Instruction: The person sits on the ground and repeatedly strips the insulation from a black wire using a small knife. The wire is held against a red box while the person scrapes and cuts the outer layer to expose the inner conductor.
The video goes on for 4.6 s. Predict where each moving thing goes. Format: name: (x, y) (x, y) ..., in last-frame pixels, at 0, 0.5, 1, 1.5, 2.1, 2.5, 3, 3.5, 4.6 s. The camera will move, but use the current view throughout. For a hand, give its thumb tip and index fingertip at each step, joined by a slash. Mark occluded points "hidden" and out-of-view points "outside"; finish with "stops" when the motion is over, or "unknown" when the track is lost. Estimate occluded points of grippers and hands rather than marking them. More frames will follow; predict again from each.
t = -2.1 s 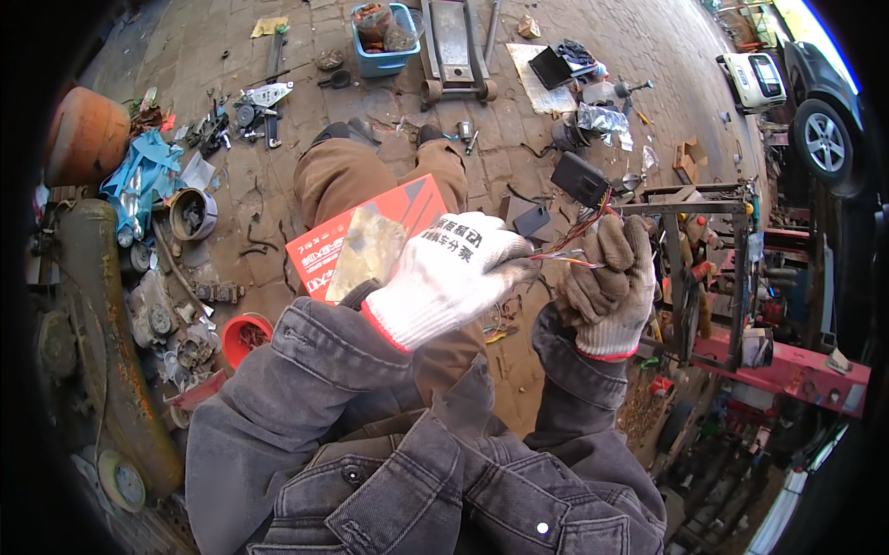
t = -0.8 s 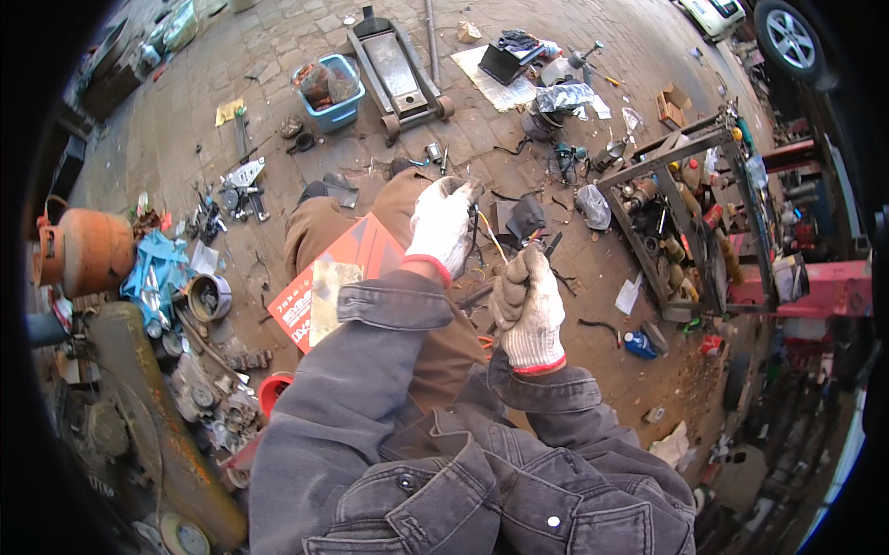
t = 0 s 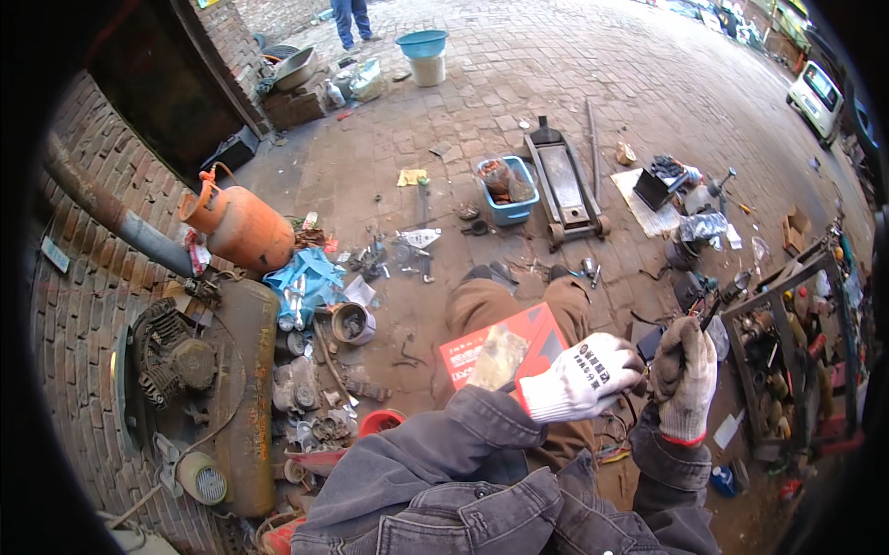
wire harness with black connector: (681, 322) (568, 308) (530, 314) (534, 308) (534, 306) (531, 303) stops
small black knife: (708, 314) (595, 267) (536, 335) (527, 356) (526, 364) (505, 357) (503, 359) stops
left hand: (615, 397)/(643, 374) (514, 380)/(538, 361) (473, 359)/(478, 353) (483, 355)/(488, 326) (486, 354)/(494, 335) (484, 349)/(494, 332) (484, 343)/(493, 330) (487, 344)/(495, 329) (496, 335)/(486, 331)
right hand: (691, 317)/(672, 342) (578, 272)/(564, 292) (535, 345)/(532, 333) (516, 371)/(523, 354) (523, 374)/(531, 359) (515, 366)/(517, 354) (515, 375)/(512, 356) (526, 383)/(508, 353) (533, 377)/(513, 351)

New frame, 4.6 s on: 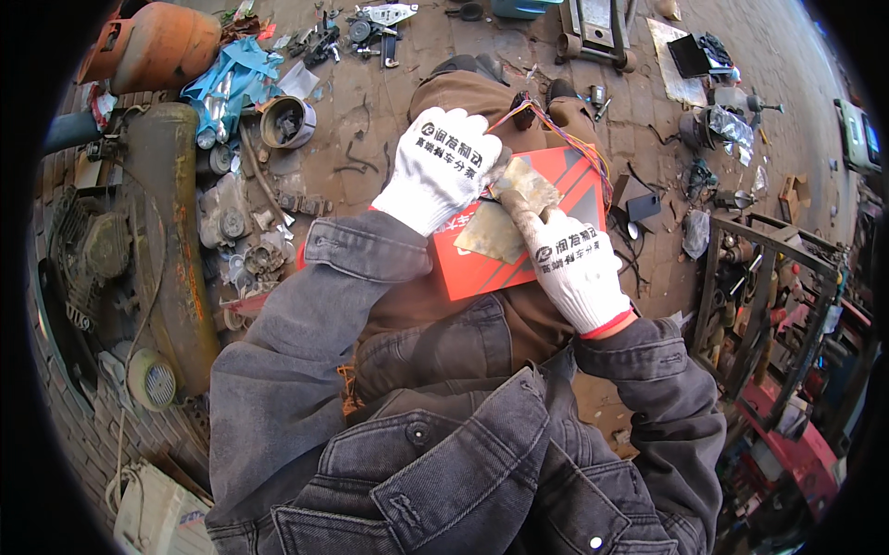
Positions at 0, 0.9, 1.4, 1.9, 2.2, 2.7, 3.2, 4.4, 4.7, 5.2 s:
wire harness with black connector: (558, 132) (573, 137) (570, 132) (570, 128) (573, 129) (575, 130) (575, 132) stops
small black knife: (493, 198) (512, 202) (514, 198) (508, 194) (507, 194) (508, 195) (510, 198) (549, 258) (546, 273) (556, 245)
left hand: (497, 166)/(481, 156) (514, 161)/(496, 108) (501, 169)/(498, 144) (505, 167)/(494, 140) (505, 173)/(496, 149) (507, 165)/(485, 155) (500, 165)/(486, 154) (477, 143)/(470, 120) (487, 148)/(482, 125) (501, 166)/(502, 148)
right hand: (541, 241)/(518, 197) (526, 226)/(527, 191) (537, 221)/(539, 197) (528, 214)/(524, 186) (525, 215)/(518, 183) (536, 230)/(528, 194) (538, 229)/(530, 197) (542, 278)/(562, 224) (542, 290)/(566, 238) (549, 268)/(561, 228)

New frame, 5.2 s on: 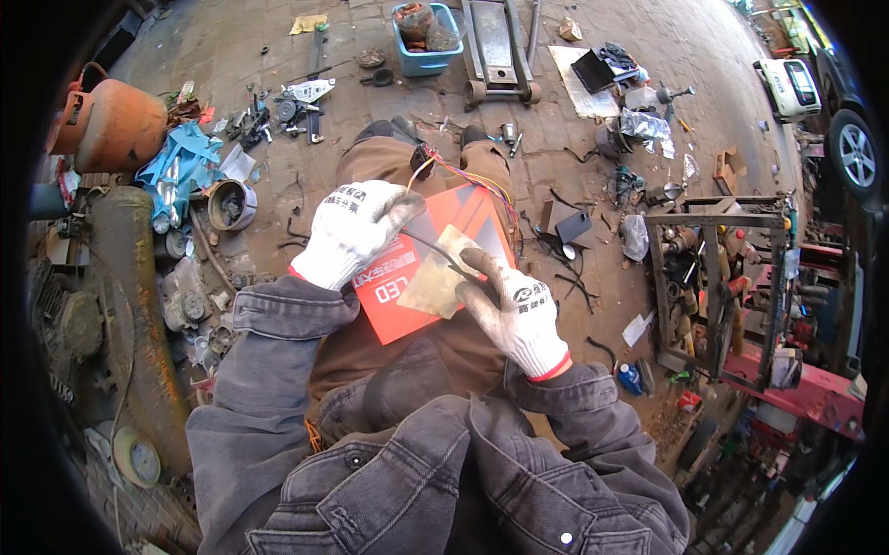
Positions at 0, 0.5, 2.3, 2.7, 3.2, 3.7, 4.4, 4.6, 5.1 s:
wire harness with black connector: (467, 176) (478, 183) (678, 276) (682, 284) (659, 289) (640, 276) (611, 273) (606, 265) (636, 286)
small black knife: (467, 275) (490, 263) hidden hidden hidden hidden (648, 273) (632, 282) (660, 318)
left hand: (406, 216)/(405, 200) (442, 223)/(449, 215) (511, 376)/(507, 367) (546, 306)/(574, 285) (301, 158)/(278, 122) (517, 262)/(542, 228) (574, 320)/(597, 307) (567, 328)/(589, 318) (594, 349)/(593, 306)
right hand: (464, 297)/(469, 259) (474, 283)/(476, 260) (709, 260)/(705, 273) (724, 285)/(712, 295) (704, 284)/(693, 291) (685, 266)/(666, 270) (626, 263)/(612, 254) (616, 272)/(598, 265) (638, 299)/(622, 286)

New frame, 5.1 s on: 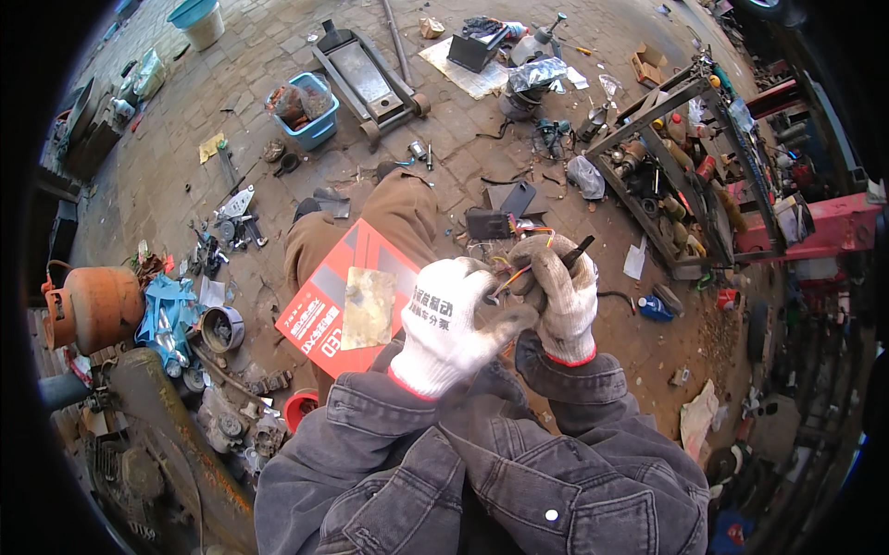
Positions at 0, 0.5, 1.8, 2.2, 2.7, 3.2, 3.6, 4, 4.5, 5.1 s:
wire harness with black connector: (531, 236) (523, 237) (502, 235) (512, 230) (539, 230) (532, 225) (527, 258) (531, 290) (522, 291) (409, 236)
small black knife: (575, 253) (582, 239) (546, 228) (564, 224) (594, 220) (600, 225) (606, 260) (604, 310) hidden hidden
left hand: (522, 316)/(496, 277) (516, 316)/(517, 283) (488, 289)/(489, 271) (520, 320)/(514, 307) (522, 354)/(516, 329) (511, 342)/(501, 329) (484, 289)/(479, 248) (497, 307)/(495, 276) (488, 304)/(494, 260) (353, 217)/(366, 189)
right hand: (537, 247)/(518, 243) (546, 246)/(528, 244) (527, 232)/(503, 258) (544, 238)/(534, 261) (568, 248)/(544, 267) (577, 239)/(565, 276) (571, 296)/(556, 306) (552, 339)/(550, 340) (535, 339)/(541, 337) (463, 328)/(447, 298)

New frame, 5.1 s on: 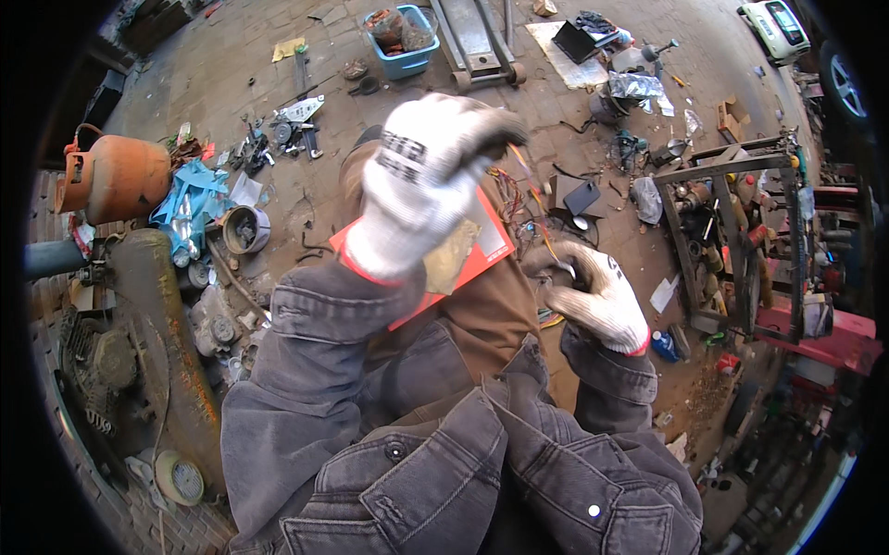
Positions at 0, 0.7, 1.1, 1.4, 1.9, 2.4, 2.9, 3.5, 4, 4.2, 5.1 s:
wire harness with black connector: (531, 194) (418, 162) (424, 164) (423, 165) (421, 164) (416, 164) (418, 166) (418, 165) (416, 168) (415, 169) (428, 177)
small black knife: hidden (442, 260) (456, 267) (475, 254) (434, 257) (426, 264) (423, 266) (421, 269) stops
left hand: (486, 153)/(514, 131) (376, 236)/(365, 227) (419, 246)/(405, 240) (408, 264)/(414, 241) (397, 267)/(404, 237) (398, 268)/(399, 240) (401, 269)/(395, 240) (399, 268)/(393, 245) (405, 260)/(389, 235) (417, 247)/(364, 201) (394, 242)/(385, 223)
right hand: (547, 303)/(530, 268) (442, 272)/(439, 259) (464, 282)/(464, 263) (471, 276)/(466, 248) (450, 274)/(443, 256) (444, 281)/(447, 259) (438, 281)/(444, 263) (440, 288)/(442, 269) (446, 288)/(447, 276) stops

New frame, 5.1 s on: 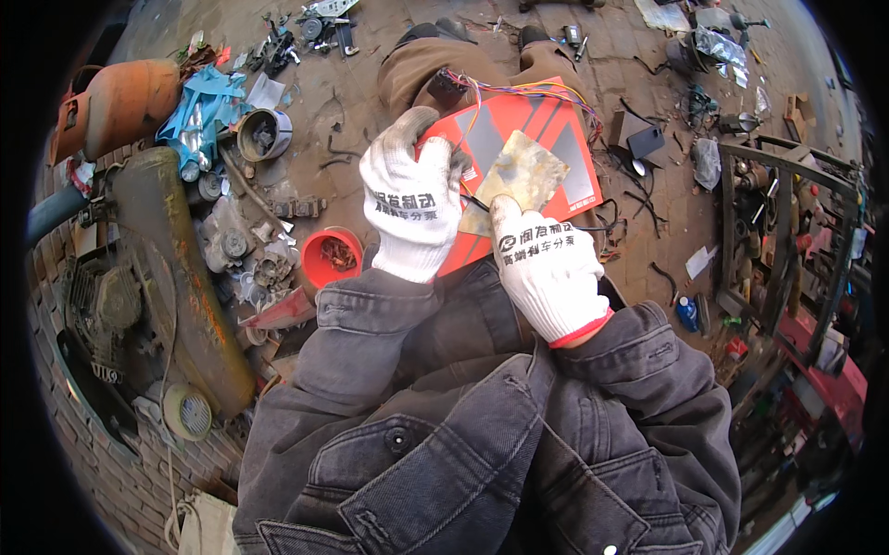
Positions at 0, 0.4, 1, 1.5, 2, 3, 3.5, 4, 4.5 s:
small black knife: (478, 204) (483, 205) (486, 203) (483, 198) (480, 202) (482, 211) (489, 222) (525, 225) (526, 220)
left hand: (452, 163)/(444, 140) (454, 163)/(443, 141) (453, 158)/(442, 137) (459, 155)/(446, 141) (458, 160)/(452, 138) (453, 161)/(451, 139) (442, 153)/(438, 131) (436, 129)/(420, 117) (440, 134)/(445, 123)
right hand: (508, 230)/(512, 223) (513, 230)/(516, 221) (516, 232)/(514, 213) (498, 220)/(504, 198) (497, 224)/(502, 205) (501, 234)/(506, 208) (510, 246)/(517, 226) (535, 247)/(537, 224) (510, 243)/(518, 210)

